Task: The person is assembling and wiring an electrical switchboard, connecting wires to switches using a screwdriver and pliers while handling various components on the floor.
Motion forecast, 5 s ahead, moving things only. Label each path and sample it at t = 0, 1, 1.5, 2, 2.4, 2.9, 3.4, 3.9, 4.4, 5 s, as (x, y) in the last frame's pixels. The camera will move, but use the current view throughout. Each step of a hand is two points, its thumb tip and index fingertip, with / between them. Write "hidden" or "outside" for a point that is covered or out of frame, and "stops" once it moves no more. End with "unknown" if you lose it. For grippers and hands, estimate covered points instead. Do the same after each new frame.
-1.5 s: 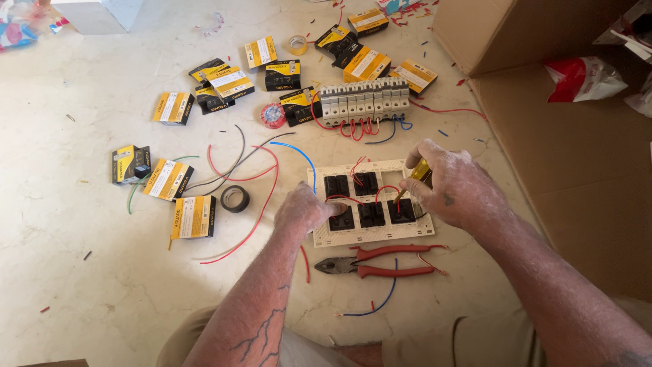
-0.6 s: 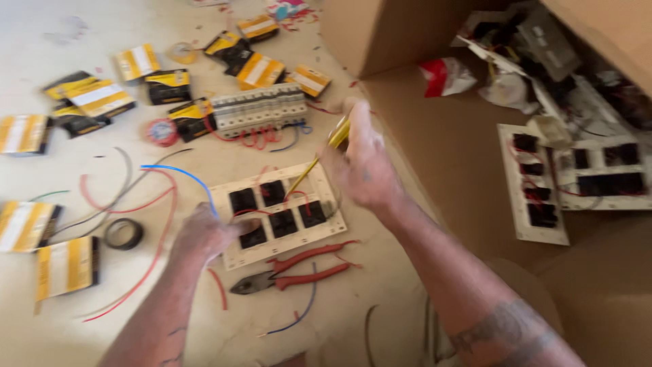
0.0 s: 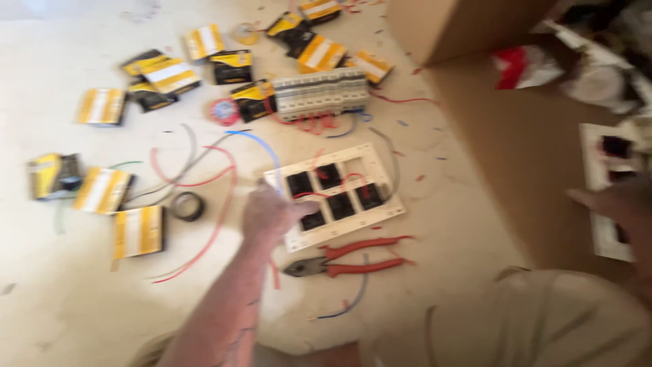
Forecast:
yellow-handled screwdriver: hidden (371, 177) (362, 170) (370, 168) (393, 139) (368, 153) (389, 143) (362, 181) (362, 192) (387, 159)
wide white switch plate with two rows of modules: (334, 197) (316, 185) (334, 199) (334, 199) (334, 199) (334, 199) (334, 199) (328, 186) (331, 190) (358, 175)
long white switch plate with red wires: (613, 192) (354, 183) (327, 171) (291, 157) (267, 136) (271, 135) (293, 140) (203, 135) (218, 134) (222, 133)
left hand: (316, 206)/(268, 192) (303, 184)/(266, 185) (313, 158)/(307, 188) (316, 175)/(324, 163) (304, 155)/(297, 128) (313, 158)/(300, 133) (336, 176)/(325, 150) (258, 136)/(235, 117) (268, 139)/(242, 113) (272, 140)/(250, 115)
right hand: (503, 167)/(529, 162) (353, 188)/(372, 181) (341, 178)/(343, 168) (362, 169)/(342, 160) (365, 143)/(374, 128) (328, 185)/(350, 130) (352, 142)/(389, 157) (350, 223)/(352, 164) (350, 224)/(360, 179) (373, 167)/(394, 160)

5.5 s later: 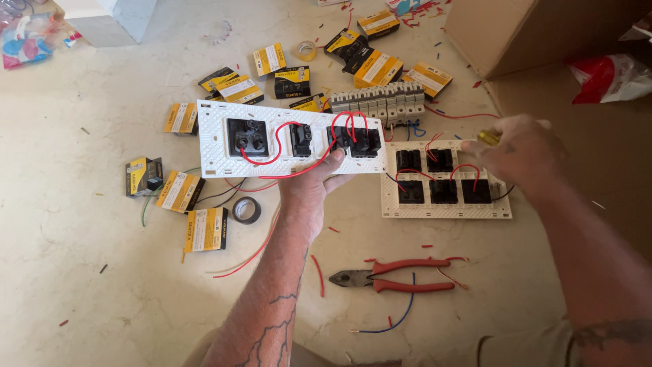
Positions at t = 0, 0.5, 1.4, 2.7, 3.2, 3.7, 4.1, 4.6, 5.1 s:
yellow-handled screwdriver: (490, 139) (457, 140) (449, 138) (429, 155) (400, 175) (420, 163) (421, 159) (417, 156) (396, 187)
long white switch plate with red wires: (293, 140) (306, 138) (341, 137) (333, 171) (363, 160) (392, 129) (390, 130) (385, 129) (356, 141)
left hand: (339, 155)/(327, 133) (351, 161)/(337, 135) (321, 138)/(338, 135) (301, 136)/(315, 123) (369, 164)/(353, 152) (369, 161)/(368, 165) (376, 176)/(373, 160) (364, 152)/(365, 157) (346, 143)/(363, 130)
right hand: (464, 149)/(491, 142) (433, 151)/(453, 145) (423, 154)/(426, 136) (400, 169)/(403, 158) (378, 186)/(382, 188) (393, 164)/(393, 160) (394, 161)/(394, 157) (388, 163)/(390, 159) (390, 182)/(386, 170)

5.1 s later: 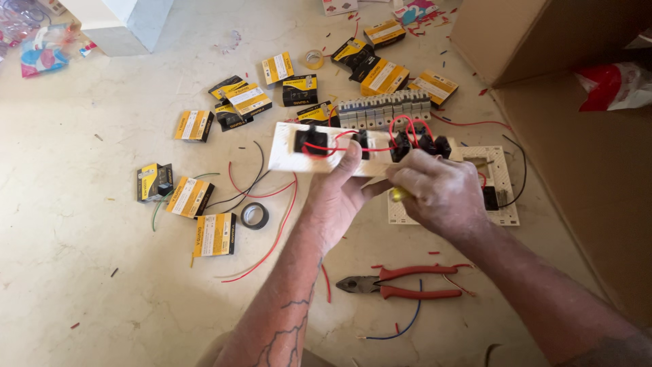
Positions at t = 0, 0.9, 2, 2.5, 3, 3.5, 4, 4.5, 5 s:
yellow-handled screwdriver: (401, 194) (472, 126) (463, 136) (461, 138) (461, 143) (460, 144) (459, 144) (462, 144) (466, 147)
long white switch plate with red wires: (362, 149) (352, 135) (348, 140) (350, 142) (353, 144) stops
left hand: (352, 151)/(369, 138) (348, 158)/(345, 133) (354, 163)/(344, 139) (354, 166)/(345, 146) (354, 165)/(346, 145) (356, 166)/(348, 144) (354, 164)/(350, 146) stops
right hand: (395, 189)/(391, 177) (445, 116)/(440, 131) (436, 132)/(436, 144) (437, 138)/(437, 142) (436, 144)/(434, 145) (435, 146)/(433, 148) (434, 146)/(433, 149) (442, 130)/(440, 149) (445, 135)/(438, 151)

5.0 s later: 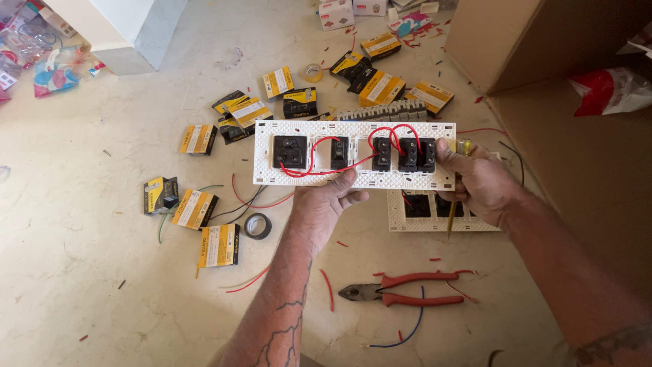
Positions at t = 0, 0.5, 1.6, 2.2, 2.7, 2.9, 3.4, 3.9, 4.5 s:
yellow-handled screwdriver: (461, 155) (460, 157) (452, 153) (405, 188) (398, 198) (411, 183) (405, 193) (410, 197) (427, 212)
long white switch plate with red wires: (354, 155) (352, 154) (342, 156) (324, 156) (327, 156) (325, 155) (322, 159) (322, 166) (328, 166)
left hand: (350, 173)/(346, 156) (348, 174)/(342, 154) (348, 174)/(340, 156) (335, 167)/(324, 153) (339, 167)/(329, 154) (336, 167)/(327, 152) (336, 169)/(325, 155) (336, 179)/(329, 166) (342, 182)/(336, 168)
right hand: (440, 143)/(434, 159) (434, 146)/(435, 169) (425, 154)/(444, 141) (372, 201)/(396, 138) (373, 213)/(375, 141) (382, 193)/(404, 126) (381, 206)/(403, 137) (384, 209)/(399, 148) (403, 230)/(410, 160)

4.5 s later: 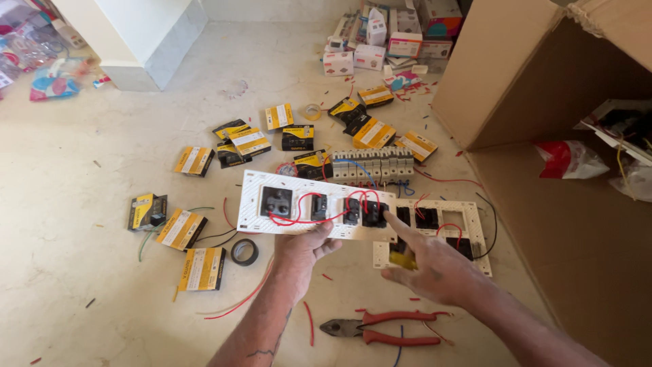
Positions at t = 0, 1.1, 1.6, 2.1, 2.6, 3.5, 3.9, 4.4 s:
yellow-handled screwdriver: (404, 261) (404, 261) (406, 257) (405, 257) (403, 257) (384, 244) (404, 226) (390, 242)
long white switch plate with red wires: (318, 207) (331, 208) (326, 206) (326, 205) (326, 206) (337, 210) stops
left hand: (329, 223)/(324, 210) (339, 224)/(332, 210) (338, 223)/(331, 207) (336, 220)/(329, 205) (336, 220)/(330, 206) (353, 235)/(348, 214) (353, 229)/(348, 213) (346, 225)/(340, 208)
right hand: (382, 276)/(393, 210) (386, 279)/(394, 212) (385, 273)/(397, 201) (383, 273)/(398, 204) (384, 273)/(398, 206) (362, 244)/(367, 236) (379, 227)/(383, 239) (363, 251)/(371, 218)

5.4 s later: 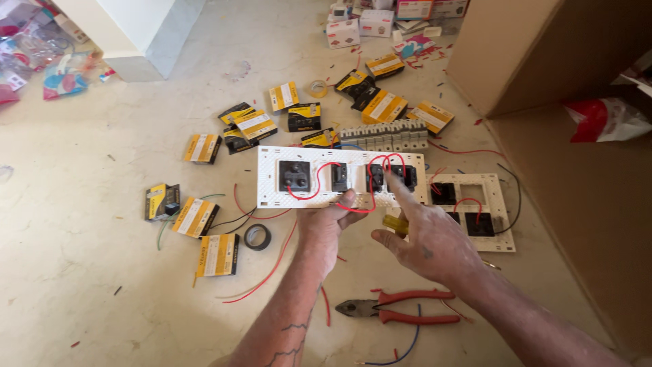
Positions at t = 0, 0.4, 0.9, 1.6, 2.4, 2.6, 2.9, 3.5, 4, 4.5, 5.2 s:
yellow-handled screwdriver: (397, 225) (403, 226) (402, 225) (398, 229) (397, 230) (410, 205) (479, 165) (465, 168) (450, 177) (420, 201) (420, 208)
long white switch plate with red wires: (341, 178) (339, 179) (338, 180) (342, 181) (342, 180) (343, 179) (342, 179) (343, 180) (337, 180) (324, 183) (326, 183)
left hand: (350, 194)/(339, 177) (350, 194)/(339, 177) (350, 194)/(339, 177) (352, 196)/(341, 179) (354, 198)/(342, 179) (353, 198)/(342, 180) (353, 198)/(344, 183) (354, 198)/(345, 184) (350, 197)/(338, 180) (336, 204)/(326, 180) (339, 206)/(330, 180)
right hand: (375, 238)/(396, 169) (377, 235)/(415, 166) (378, 237)/(413, 169) (377, 243)/(396, 177) (376, 245)/(388, 170) (402, 215)/(396, 185) (463, 164)/(473, 155) (455, 163)/(477, 158) (450, 185)/(451, 173) (416, 201)/(431, 205) (405, 212)/(423, 196)

